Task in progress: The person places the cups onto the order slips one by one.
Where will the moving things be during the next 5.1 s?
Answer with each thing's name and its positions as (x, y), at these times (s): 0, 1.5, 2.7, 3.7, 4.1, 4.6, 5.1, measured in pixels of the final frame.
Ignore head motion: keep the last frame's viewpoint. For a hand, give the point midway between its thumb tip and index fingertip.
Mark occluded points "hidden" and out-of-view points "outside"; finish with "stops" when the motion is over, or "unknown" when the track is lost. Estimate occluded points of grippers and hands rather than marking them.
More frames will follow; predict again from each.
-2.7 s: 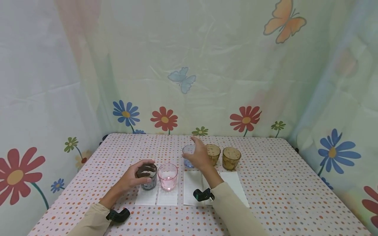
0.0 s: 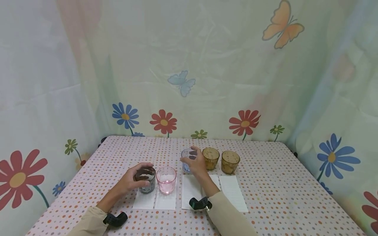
blue translucent cup: (189, 160) (191, 162) (194, 169) (192, 178) stops
right hand: (194, 152) (196, 154) (198, 162) (197, 172) (196, 175) stops

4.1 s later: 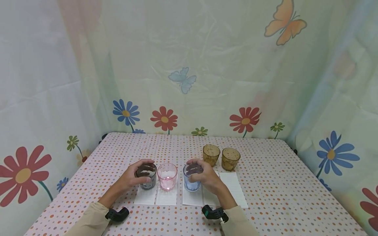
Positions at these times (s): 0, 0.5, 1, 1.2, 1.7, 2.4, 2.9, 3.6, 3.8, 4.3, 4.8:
right hand: (197, 172) (197, 174) (197, 174) (197, 174) (197, 168) (199, 154) (203, 142) (208, 139) (209, 140) stops

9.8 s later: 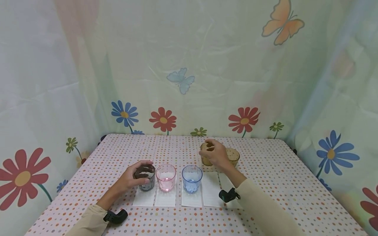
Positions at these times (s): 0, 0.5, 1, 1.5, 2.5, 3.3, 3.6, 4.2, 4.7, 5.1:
amber translucent cup: (208, 154) (207, 156) (213, 154) (213, 162) (212, 172) (213, 176) stops
right hand: (210, 146) (210, 149) (215, 148) (215, 155) (213, 166) (214, 171) stops

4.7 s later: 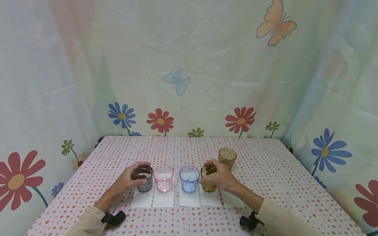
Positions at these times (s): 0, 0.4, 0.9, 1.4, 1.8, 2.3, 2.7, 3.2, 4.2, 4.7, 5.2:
right hand: (209, 173) (210, 172) (211, 166) (211, 162) (210, 160) (213, 155) (216, 151) (218, 148) (226, 145) (229, 146) (229, 149)

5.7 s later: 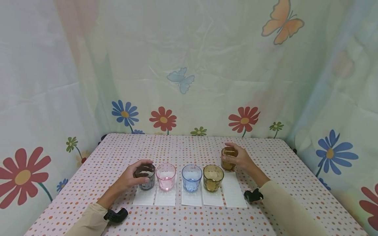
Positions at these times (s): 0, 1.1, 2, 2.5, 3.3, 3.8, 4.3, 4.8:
amber translucent cup: (229, 159) (229, 158) (228, 159) (229, 162) (232, 168) (233, 172) (232, 176) (233, 178)
right hand: (231, 151) (230, 152) (229, 154) (230, 157) (232, 163) (233, 168) (233, 173) (234, 176)

